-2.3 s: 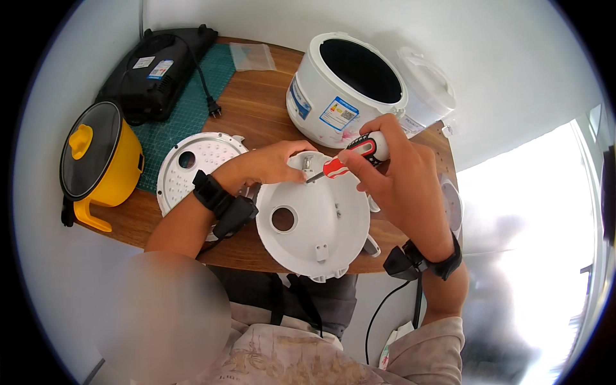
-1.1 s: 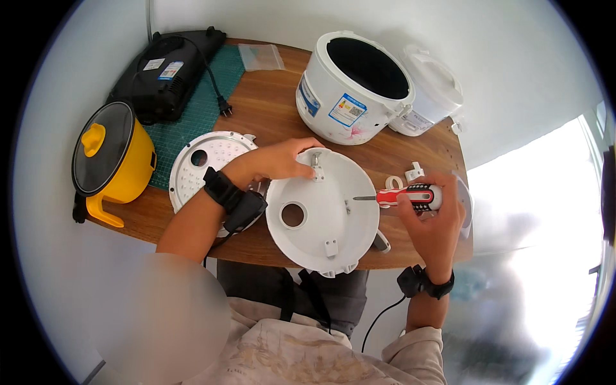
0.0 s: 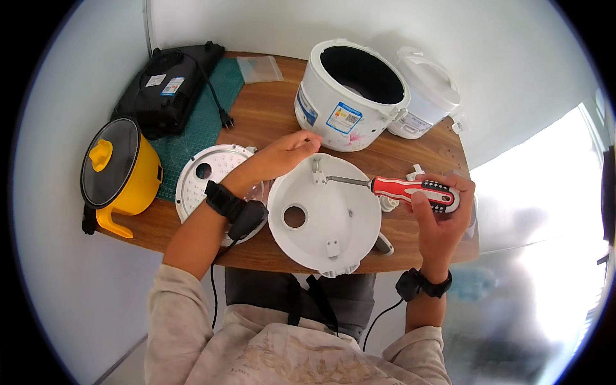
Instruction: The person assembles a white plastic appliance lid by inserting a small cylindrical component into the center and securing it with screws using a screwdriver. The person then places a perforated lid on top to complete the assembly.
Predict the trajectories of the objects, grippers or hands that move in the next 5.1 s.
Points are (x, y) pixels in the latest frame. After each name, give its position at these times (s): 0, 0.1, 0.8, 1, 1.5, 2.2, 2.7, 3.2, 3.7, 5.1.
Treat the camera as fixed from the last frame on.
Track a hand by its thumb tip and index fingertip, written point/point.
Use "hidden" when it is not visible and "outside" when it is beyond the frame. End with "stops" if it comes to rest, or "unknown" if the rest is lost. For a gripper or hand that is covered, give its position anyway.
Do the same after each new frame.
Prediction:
stars-and-stripes screwdriver: (399, 190) (400, 187) (396, 176) (395, 177) (392, 179) (395, 174) (406, 176) (395, 173) (390, 174) (380, 160)
small metal screw: hidden hidden (316, 151) (313, 152) (314, 156) (319, 157) (348, 184) (346, 184) (343, 186) (340, 185)
left hand: (318, 141)/(323, 146) (316, 135)/(318, 138) (314, 138)/(317, 167) (314, 140)/(309, 165) (315, 144)/(308, 160) (319, 148)/(317, 165) (311, 148)/(310, 150) (316, 167)/(320, 152) (316, 169)/(321, 157) (304, 170)/(320, 159)
right hand: (412, 192)/(440, 179) (412, 192)/(441, 178) (410, 187)/(443, 175) (409, 187)/(443, 175) (404, 193)/(436, 177) (406, 194)/(444, 166) (420, 177)/(441, 151) (402, 174)/(423, 142) (398, 175)/(419, 140) (397, 158)/(400, 131)

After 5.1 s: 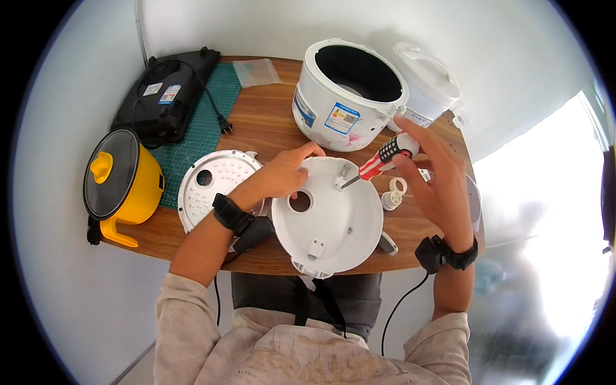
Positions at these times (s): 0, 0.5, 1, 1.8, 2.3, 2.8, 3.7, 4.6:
small metal screw: (341, 188) (342, 188) (341, 188) (338, 187) (346, 189) (352, 189) stops
left hand: (305, 173)/(321, 161) (304, 174)/(318, 160) (304, 173)/(319, 161) (302, 176)/(313, 159) (315, 183)/(319, 157) (311, 188)/(312, 156) (324, 200)/(319, 161) (324, 198)/(324, 159)
right hand: (397, 158)/(398, 131) (392, 161)/(392, 130) (376, 155)/(386, 132) (372, 161)/(389, 141) (368, 165)/(389, 148) (383, 159)/(394, 140) (373, 157)/(385, 136) (372, 145)/(391, 145)

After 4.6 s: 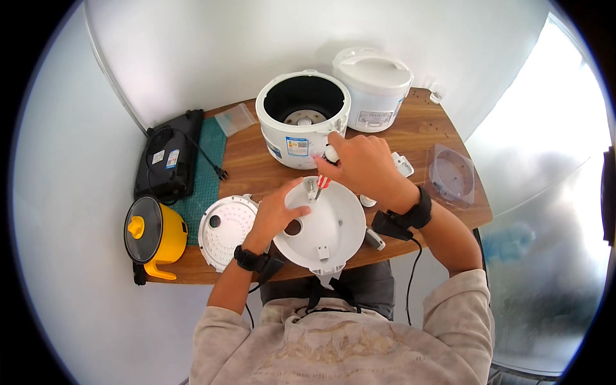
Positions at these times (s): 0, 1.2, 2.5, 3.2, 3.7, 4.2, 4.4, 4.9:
stars-and-stripes screwdriver: (324, 177) (327, 177) (368, 200) (372, 202) (376, 206) (373, 214) (370, 212) (366, 214)
small metal screw: (341, 222) (341, 222) (341, 222) (300, 206) (290, 211) (295, 222) (300, 224) (314, 232)
left hand: (309, 211)/(302, 179) (310, 211)/(304, 199) (304, 211)/(298, 199) (307, 214)/(304, 201) (300, 213)/(290, 206) (301, 226)/(301, 214) (301, 225)/(303, 212) (313, 232)/(314, 213)
right hand: (320, 163)/(340, 156) (325, 167)/(336, 153) (369, 200)/(377, 186) (388, 203)/(397, 190) (396, 207)/(404, 191) (393, 221)/(400, 196) (390, 227)/(400, 194) (374, 230)/(389, 188)

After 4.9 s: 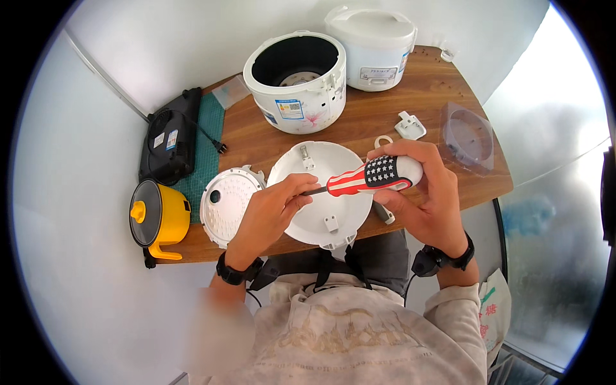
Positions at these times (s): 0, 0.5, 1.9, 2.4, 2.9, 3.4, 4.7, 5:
stars-and-stripes screwdriver: (358, 180) (361, 193) (349, 202) (347, 212) (349, 216) (339, 226) (362, 219) (357, 215)
white plastic lid with round hole: (320, 193) (320, 193) (317, 193) (320, 194) (327, 190) (331, 188) (328, 184) (328, 183)
small metal screw: (311, 201) (326, 212) (324, 218) (328, 221) (331, 217) hidden (330, 213) (324, 215)
left hand: (310, 201)/(310, 181) (269, 209)/(263, 197) (281, 211)/(268, 191) (288, 209)/(282, 190) (296, 202)/(293, 184) (299, 198)/(296, 183) (295, 194)/(288, 182) (295, 196)/(286, 184)
right hand: (370, 198)/(385, 147) (370, 202)/(375, 162) (358, 209)/(351, 179) (359, 223)/(342, 204) (381, 236)/(345, 228) (356, 237)/(342, 218) (371, 231)/(389, 208) (368, 232)/(373, 208)

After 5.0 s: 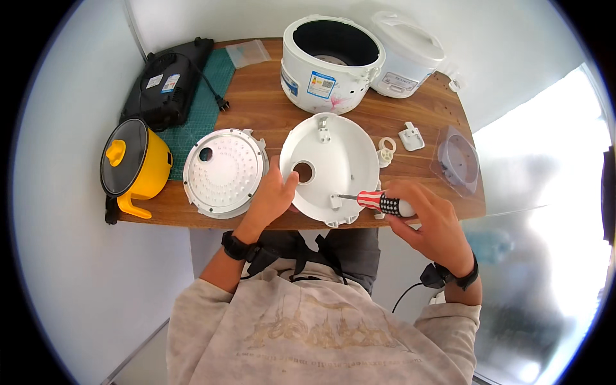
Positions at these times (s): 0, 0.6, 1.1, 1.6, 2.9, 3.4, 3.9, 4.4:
stars-and-stripes screwdriver: (376, 201) (375, 203) (375, 199) (373, 183) (376, 178) (371, 172) stops
white plastic lid with round hole: (329, 168) (324, 165) (321, 162) (316, 164) stops
small metal screw: (338, 195) (331, 191) (329, 189) (333, 185) (334, 182) stops
left hand: (294, 173)/(286, 159) (290, 169)/(282, 158) (288, 171)/(277, 155) (270, 167)/(271, 183) (291, 126)/(301, 116) (287, 128)/(296, 117) stops
right hand: (383, 219)/(394, 197) (386, 212)/(400, 196) (384, 207)/(398, 195) (392, 197)/(387, 177) (384, 183)/(402, 164) (395, 182)/(382, 162) (384, 180)/(389, 156) (392, 186)/(381, 165)

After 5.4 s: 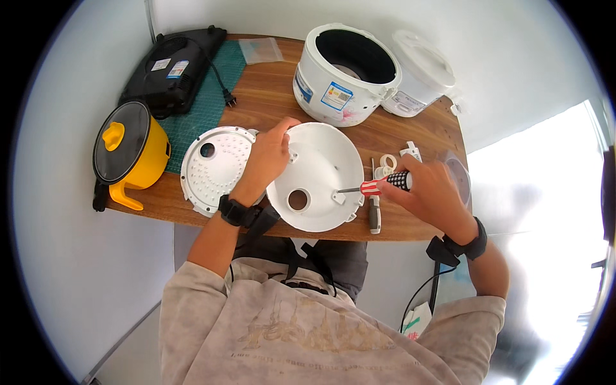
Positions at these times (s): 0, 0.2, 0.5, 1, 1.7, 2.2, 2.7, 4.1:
stars-and-stripes screwdriver: (377, 186) (380, 184) (378, 186) (379, 187) (376, 188) (379, 185) (377, 189) (411, 193)
left hand: (289, 136)/(296, 125) (287, 135)/(296, 125) (285, 136)/(293, 124) (286, 137)/(294, 127) (284, 139)/(292, 127) (281, 139)/(288, 126) (283, 138)/(291, 126) (317, 158)/(320, 151)
right hand: (385, 188)/(404, 174) (387, 187)/(403, 167) (401, 199)/(393, 177) (389, 186)/(410, 173) (389, 202)/(393, 178) (393, 196)/(392, 176) (383, 200)/(391, 179) (415, 204)/(429, 189)

